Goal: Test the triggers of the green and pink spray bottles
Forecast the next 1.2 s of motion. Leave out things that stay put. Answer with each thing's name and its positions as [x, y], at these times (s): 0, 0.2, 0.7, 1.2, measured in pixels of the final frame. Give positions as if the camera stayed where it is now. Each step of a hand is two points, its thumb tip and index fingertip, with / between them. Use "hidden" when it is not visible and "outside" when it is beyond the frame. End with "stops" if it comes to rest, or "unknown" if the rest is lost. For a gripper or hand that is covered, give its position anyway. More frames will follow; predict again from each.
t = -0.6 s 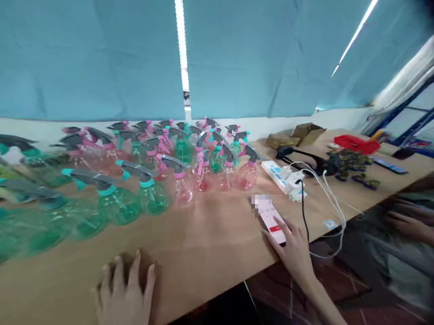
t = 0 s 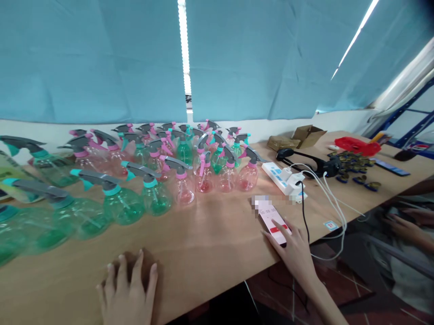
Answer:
left hand: [148, 278]/[150, 258] [147, 279]/[150, 261] [121, 293]/[123, 276] outside
right hand: [268, 236]/[273, 220] [268, 237]/[272, 221] [231, 244]/[234, 228] outside

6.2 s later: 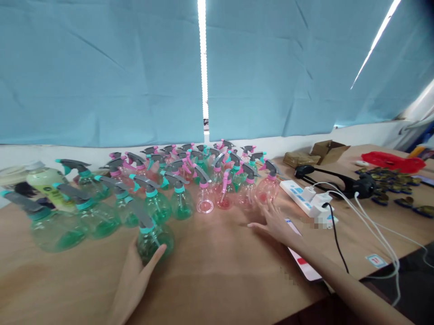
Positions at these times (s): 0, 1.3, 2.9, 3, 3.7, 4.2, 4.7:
green spray bottle with grey trigger head: [153, 238] [209, 248] [166, 273] [158, 278] [102, 312] [141, 286] [165, 266]
left hand: [162, 242]/[147, 228] [201, 273]/[201, 245] [62, 235]/[44, 228] [63, 233]/[53, 227] [110, 291]/[95, 248] [149, 251]/[158, 227] [172, 243]/[184, 232]
right hand: [251, 223]/[257, 197] [197, 230]/[197, 216] [155, 255]/[155, 237] [145, 259]/[146, 240] [77, 323]/[91, 272] [167, 285]/[169, 253] [193, 257]/[192, 237]

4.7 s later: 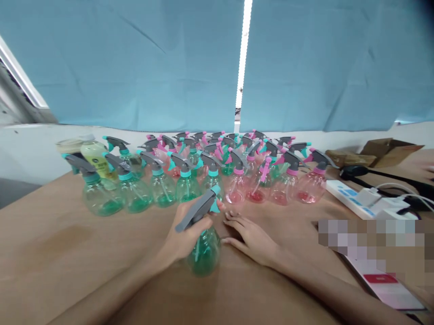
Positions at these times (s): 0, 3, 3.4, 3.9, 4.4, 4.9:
left hand: [210, 219]/[221, 210] [220, 211]/[222, 197] [221, 212]/[222, 194] [214, 216]/[220, 210] [215, 214]/[217, 209] [220, 212]/[220, 198]

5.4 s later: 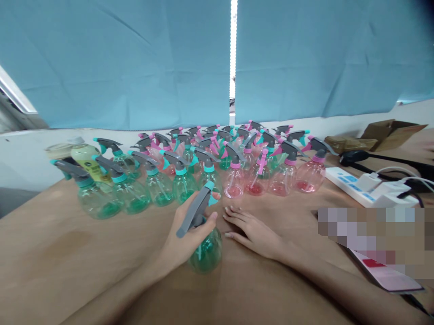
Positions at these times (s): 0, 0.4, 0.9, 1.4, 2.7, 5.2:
left hand: [216, 213]/[216, 201] [206, 219]/[215, 207] [210, 217]/[217, 201] [213, 214]/[217, 197] unknown

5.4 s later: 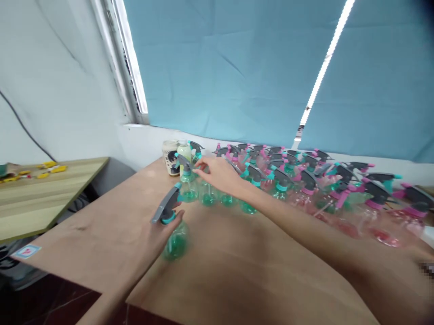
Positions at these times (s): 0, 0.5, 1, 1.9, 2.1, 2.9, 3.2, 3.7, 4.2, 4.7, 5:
green spray bottle with grey trigger head: [174, 234] [157, 195] [168, 187] [170, 180] stops
green spray bottle with grey trigger head: [189, 184] [188, 186] [189, 201] [249, 251] [278, 257] [283, 244] stops
left hand: [184, 209]/[179, 205] [164, 177]/[162, 177] [175, 169]/[174, 170] [265, 266]/[255, 235] [297, 274]/[288, 234] [307, 223]/[316, 211] [305, 222]/[312, 212] [307, 224]/[313, 222] [305, 220]/[311, 207] [304, 219]/[309, 208] [303, 217]/[308, 212]
right hand: [197, 172]/[197, 169] [180, 166]/[187, 164] [184, 178]/[186, 164] [288, 237]/[295, 190] [321, 302]/[300, 230] [296, 279]/[282, 223] [308, 268]/[293, 226] [307, 264]/[295, 228] [309, 256]/[296, 227] stops

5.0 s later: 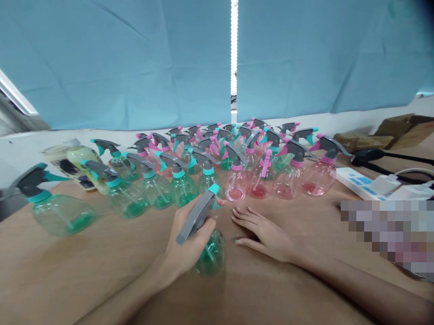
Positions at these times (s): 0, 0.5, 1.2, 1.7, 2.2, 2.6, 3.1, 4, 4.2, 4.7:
green spray bottle with grey trigger head: [209, 246] [207, 245] [210, 239] [209, 242] [208, 243] [207, 242] [208, 244] [206, 256] stops
left hand: [212, 215]/[221, 205] [208, 216]/[215, 214] [216, 212]/[221, 193] [212, 216]/[221, 200] [209, 217]/[217, 210] [210, 214]/[215, 212] [218, 212]/[221, 193] [214, 227]/[224, 209] [212, 225]/[221, 211] [211, 224]/[218, 220]

